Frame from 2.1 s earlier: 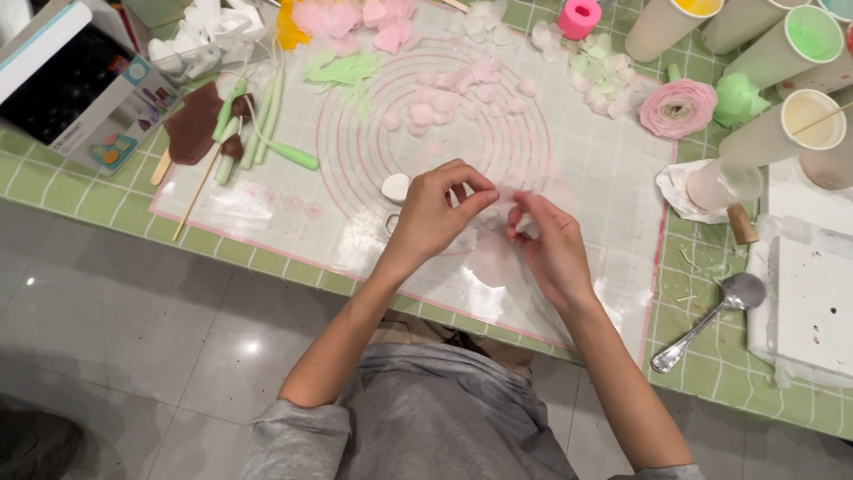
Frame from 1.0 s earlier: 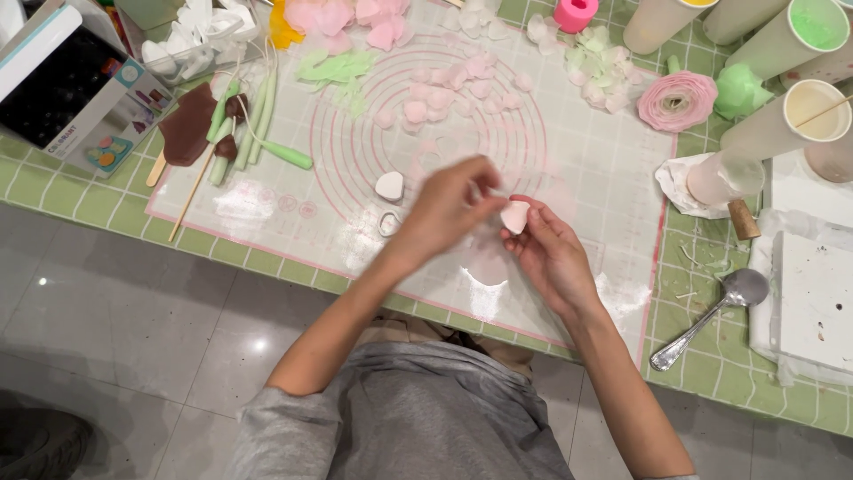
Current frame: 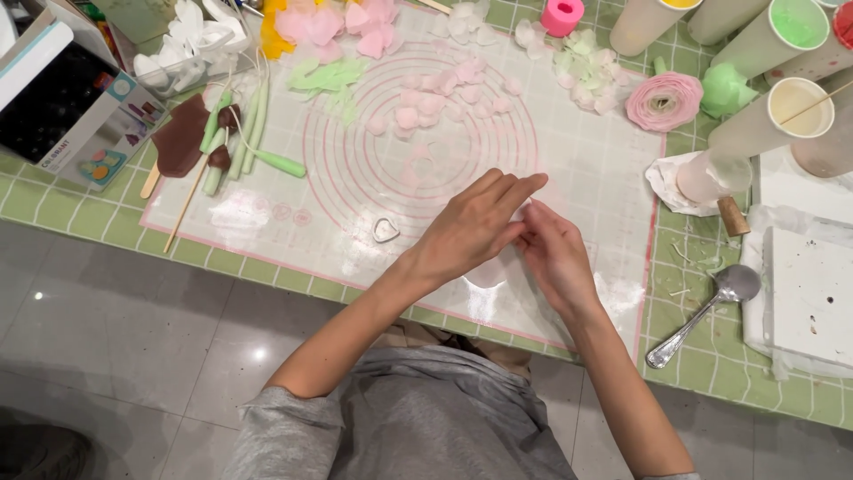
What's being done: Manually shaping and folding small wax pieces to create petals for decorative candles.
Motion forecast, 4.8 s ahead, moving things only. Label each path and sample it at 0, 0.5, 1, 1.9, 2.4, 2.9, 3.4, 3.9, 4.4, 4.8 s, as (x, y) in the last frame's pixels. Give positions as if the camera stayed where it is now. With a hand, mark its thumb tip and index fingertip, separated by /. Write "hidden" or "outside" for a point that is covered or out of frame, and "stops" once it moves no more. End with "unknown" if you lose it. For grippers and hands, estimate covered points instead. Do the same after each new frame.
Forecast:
white petal mold, convex half: (476, 207) (526, 215) (516, 224) (515, 218) (506, 215) (422, 180) (372, 181) stops
white petal mold, concave half: (517, 217) (524, 229) (515, 236) (516, 231) (509, 221) (502, 212) (515, 216) (547, 207) (630, 235) (628, 242)
heart-shaped metal cutter: (385, 231) (385, 231) (385, 231) (385, 231) (385, 231) (385, 231) (385, 231) (385, 231) (385, 231) (467, 220)
left hand: (521, 229)/(542, 175) (515, 223)/(524, 206) (508, 228)/(509, 220) (513, 232)/(509, 214) (503, 240)/(503, 198) (431, 201)/(416, 171) (489, 212)/(487, 187) (470, 140)/(458, 138) (401, 185)/(390, 179) (431, 242)/(431, 207)
right hand: (542, 203)/(523, 213) (532, 221)/(522, 199) (521, 227)/(511, 206) (523, 222)/(512, 201) (518, 219)/(508, 200) (520, 214)/(495, 188) (525, 219)/(507, 200) (565, 209)/(545, 192) (663, 216)/(636, 215) (637, 215)/(626, 219)

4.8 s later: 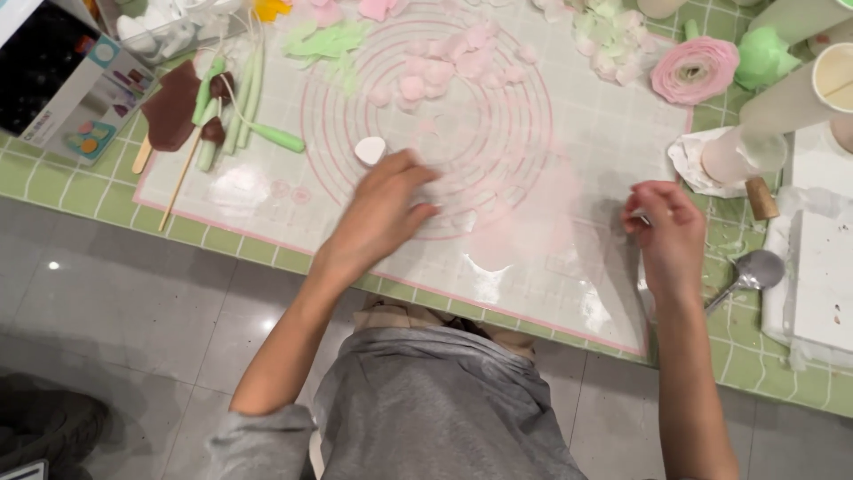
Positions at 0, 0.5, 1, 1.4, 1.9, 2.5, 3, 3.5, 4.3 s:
white petal mold, concave half: (644, 216) (601, 205) (596, 199) (586, 196) (583, 198) (602, 194) (604, 208) (600, 208) (611, 214)
heart-shaped metal cutter: (463, 198) (552, 185) (555, 181) (550, 185) (548, 187) (554, 178) (560, 185) (559, 191) (549, 169)
left hand: (433, 214)/(433, 177) (537, 202)/(554, 177) (529, 190)/(545, 174) (528, 181)/(530, 179) (532, 186)/(537, 186) (535, 193)/(550, 176) (555, 200)/(553, 184) (544, 208)/(569, 176) (547, 174)/(559, 154)
right hand: (655, 187)/(643, 191) (564, 203)/(569, 177) (560, 201)/(561, 168) (554, 204)/(558, 186) (553, 205)/(549, 193) (562, 203)/(560, 176) (562, 220)/(574, 177) (557, 221)/(569, 179) (565, 210)/(587, 158)

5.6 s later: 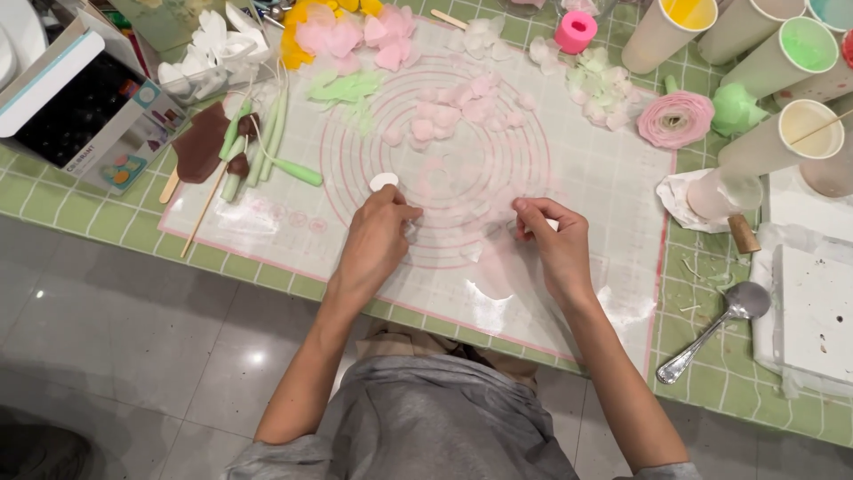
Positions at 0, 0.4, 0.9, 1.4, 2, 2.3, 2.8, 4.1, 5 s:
white petal mold, convex half: (384, 181) (384, 181) (384, 181) (384, 181) (384, 181) (384, 181) (522, 215) (535, 221) (541, 222)
white petal mold, concave half: (550, 224) (543, 234) (517, 223) (515, 227) (515, 225) (519, 218) hidden (533, 235) hidden
thin pink wax petal: (507, 204) (499, 214) (516, 221) (516, 226) (515, 223) (519, 216) hidden hidden hidden
left hand: (397, 226)/(416, 211) (449, 207)/(449, 192) (510, 228)/(505, 224) (510, 219)/(504, 215) (460, 192)/(460, 176) (390, 198)/(384, 165) (518, 238)/(537, 182) (525, 227)/(529, 212) (535, 239)/(533, 191)
right hand: (518, 204)/(510, 214) (514, 213)/(504, 217) (537, 213)/(505, 200) (537, 219)/(512, 213) (539, 217)/(508, 213) (546, 213)/(514, 204) (550, 212)/(521, 207) (543, 223)/(529, 204) (547, 221)/(534, 201)

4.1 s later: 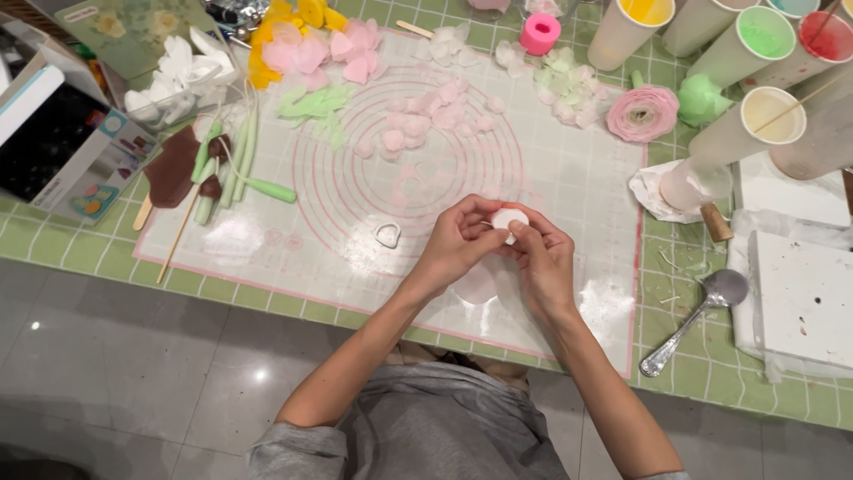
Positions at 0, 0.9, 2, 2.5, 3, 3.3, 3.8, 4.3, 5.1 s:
white petal mold, convex half: (509, 221) (514, 221) (363, 191) stops
white petal mold, concave half: (509, 235) hidden (508, 226) (514, 221) (602, 222) (616, 229) (586, 226) (575, 220) (566, 214)
heart-shaped metal cutter: (388, 236) (388, 236) (388, 236) (388, 236) (382, 229) (401, 229) (537, 211) stops
left hand: (501, 228)/(503, 212) (509, 239)/(504, 192) (493, 230)/(488, 212) (429, 134)/(423, 132) (389, 239)/(380, 217) (411, 246)/(403, 215) (536, 229)/(536, 203) (526, 220)/(534, 203) (534, 200)/(525, 196)
right hand: (518, 222)/(503, 205) (521, 220)/(509, 201) (517, 226)/(501, 212) (527, 222)/(512, 206) (626, 209)/(602, 203) (604, 216)/(599, 214) (557, 227)/(557, 208) (543, 226)/(546, 200) (536, 221)/(541, 207)

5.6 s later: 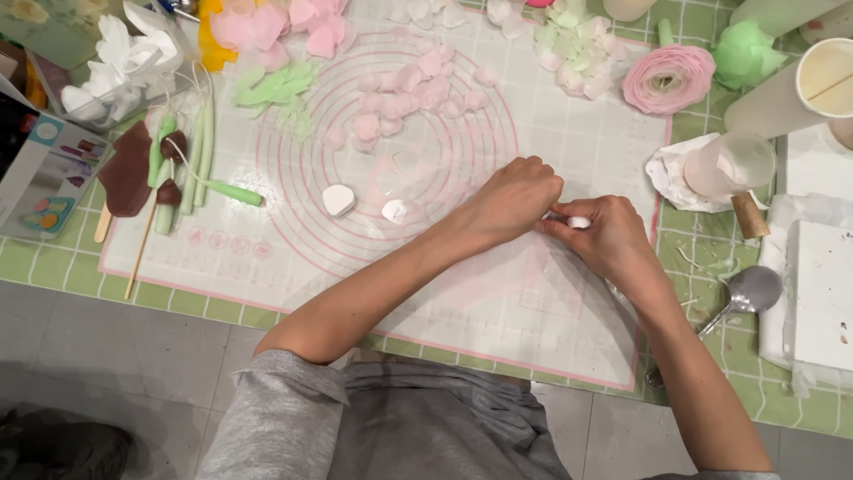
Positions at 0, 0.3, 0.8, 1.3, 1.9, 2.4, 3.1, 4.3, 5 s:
white petal mold, concave half: (578, 221) (589, 223) (594, 238) (592, 240) (603, 236) (592, 222) (596, 236) (587, 234) (589, 263)
left hand: (544, 205)/(537, 200) (537, 208)/(537, 195) (549, 226)/(548, 208) (548, 231)/(556, 209) (541, 221)/(565, 196) (546, 225)/(571, 202) (541, 230)/(569, 209) (554, 220)/(565, 209) (534, 226)/(549, 207)
right hand: (544, 227)/(551, 209) (552, 228)/(561, 200) (548, 254)/(569, 206) (546, 258)/(569, 213) (564, 239)/(574, 214) (556, 230)/(561, 226) (554, 244)/(565, 229) (546, 249)/(566, 235) (544, 247)/(551, 221)

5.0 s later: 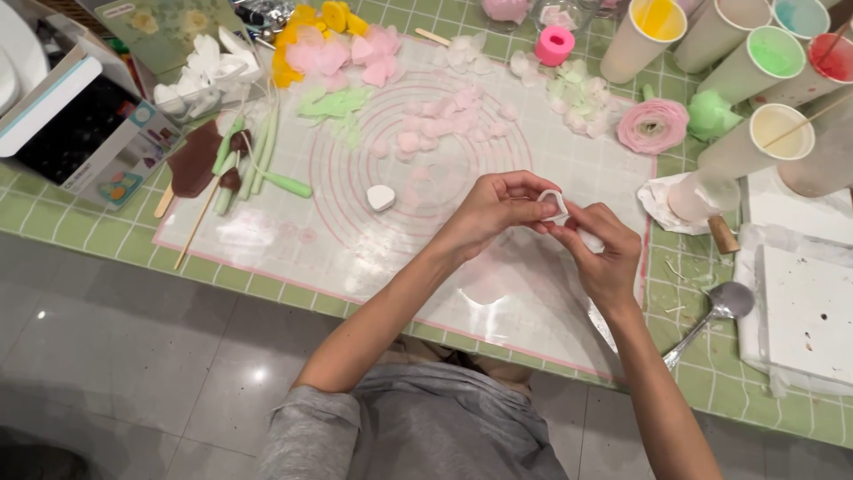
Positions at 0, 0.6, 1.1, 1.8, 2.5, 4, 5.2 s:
white petal mold, convex half: (380, 197) (380, 197) (380, 197) (380, 197) (380, 197) (473, 216) (507, 242)
white petal mold, concave half: (590, 240) (557, 239) (529, 238) (527, 239) (509, 228) (508, 226) (506, 255)
heart-shaped metal cutter: (552, 205) (513, 226) (470, 230) hidden hidden hidden (390, 248)
thin pink wax petal: (552, 207) (514, 227) (481, 231) (483, 218) (506, 225) (508, 225) hidden
left hand: (547, 206)/(557, 194) (515, 227)/(521, 216) (470, 227)/(469, 218) (400, 237)/(411, 220) (502, 223)/(496, 223) (477, 236)/(475, 195) (502, 250)/(501, 234)
right hand: (553, 230)/(560, 204) (515, 241)/(518, 215) (492, 233)/(489, 219) (498, 227)/(489, 234) (524, 216)/(491, 210) (526, 221)/(503, 215) (515, 248)/(508, 224)

